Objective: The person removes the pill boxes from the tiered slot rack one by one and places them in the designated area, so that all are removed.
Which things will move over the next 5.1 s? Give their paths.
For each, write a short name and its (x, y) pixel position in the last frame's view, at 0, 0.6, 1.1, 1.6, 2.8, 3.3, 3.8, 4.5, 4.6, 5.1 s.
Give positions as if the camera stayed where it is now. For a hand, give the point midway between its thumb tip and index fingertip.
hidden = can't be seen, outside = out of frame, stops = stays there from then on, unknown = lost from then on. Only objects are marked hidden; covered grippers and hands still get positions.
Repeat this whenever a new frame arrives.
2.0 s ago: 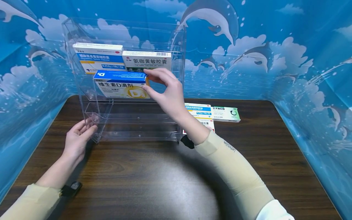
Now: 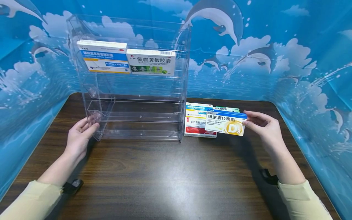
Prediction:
vitamin D drops box with yellow D3 logo: hidden (239, 131) (238, 130) (235, 130) (232, 128) (230, 128) (230, 136) stops
right hand: (240, 117) (250, 123) (248, 125) (244, 126) (242, 124) (241, 124) (246, 120) (228, 103) (223, 99) (195, 77)

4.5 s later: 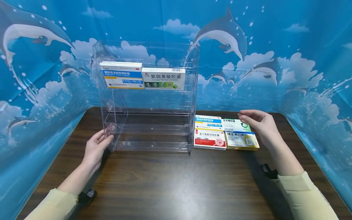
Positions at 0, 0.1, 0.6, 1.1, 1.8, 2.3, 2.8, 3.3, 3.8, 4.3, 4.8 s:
white and green capsule box: (164, 79) (164, 79) (164, 79) (164, 79) (164, 79) (163, 80) (163, 79) (163, 76) (157, 74) (165, 91) (183, 109)
right hand: (236, 114) (231, 110) (203, 90) (185, 71) (174, 66) (165, 70) (163, 73) (164, 70) (160, 67) (167, 83) (186, 100)

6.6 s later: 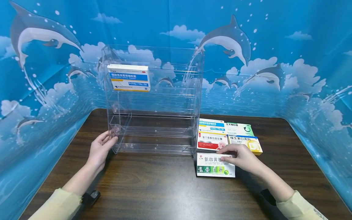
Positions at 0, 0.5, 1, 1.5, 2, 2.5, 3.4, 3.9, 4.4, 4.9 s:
white and green capsule box: (216, 165) (215, 164) (215, 164) (216, 163) (215, 162) (215, 159) (214, 158) (209, 160) stops
right hand: (215, 157) (215, 157) (214, 157) (215, 162) (213, 170) (213, 167) (212, 160) (200, 139) (176, 119) (161, 95)

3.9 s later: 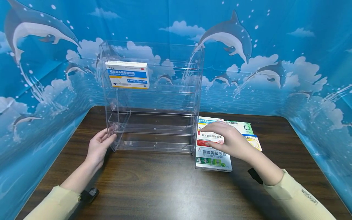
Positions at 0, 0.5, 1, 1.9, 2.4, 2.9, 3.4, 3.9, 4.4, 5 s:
white, blue and yellow glucosamine capsule box: (128, 75) (128, 75) (128, 75) (128, 75) (128, 75) (127, 76) (132, 75) (136, 72) (135, 73) (146, 99)
right hand: (199, 138) (175, 118) (160, 93) (147, 73) (143, 68) (140, 69) (144, 68) (149, 63) (150, 64) (163, 87)

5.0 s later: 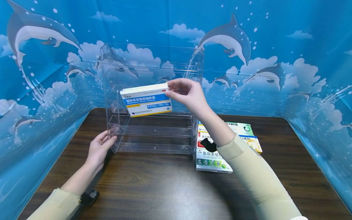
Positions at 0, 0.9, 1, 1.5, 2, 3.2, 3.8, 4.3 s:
white, blue and yellow glucosamine capsule box: (146, 100) (198, 133) (202, 135) (231, 138) (253, 151) (251, 164) stops
right hand: (163, 88) (213, 119) (218, 122) (245, 129) (267, 142) (264, 157) (260, 160) (258, 160)

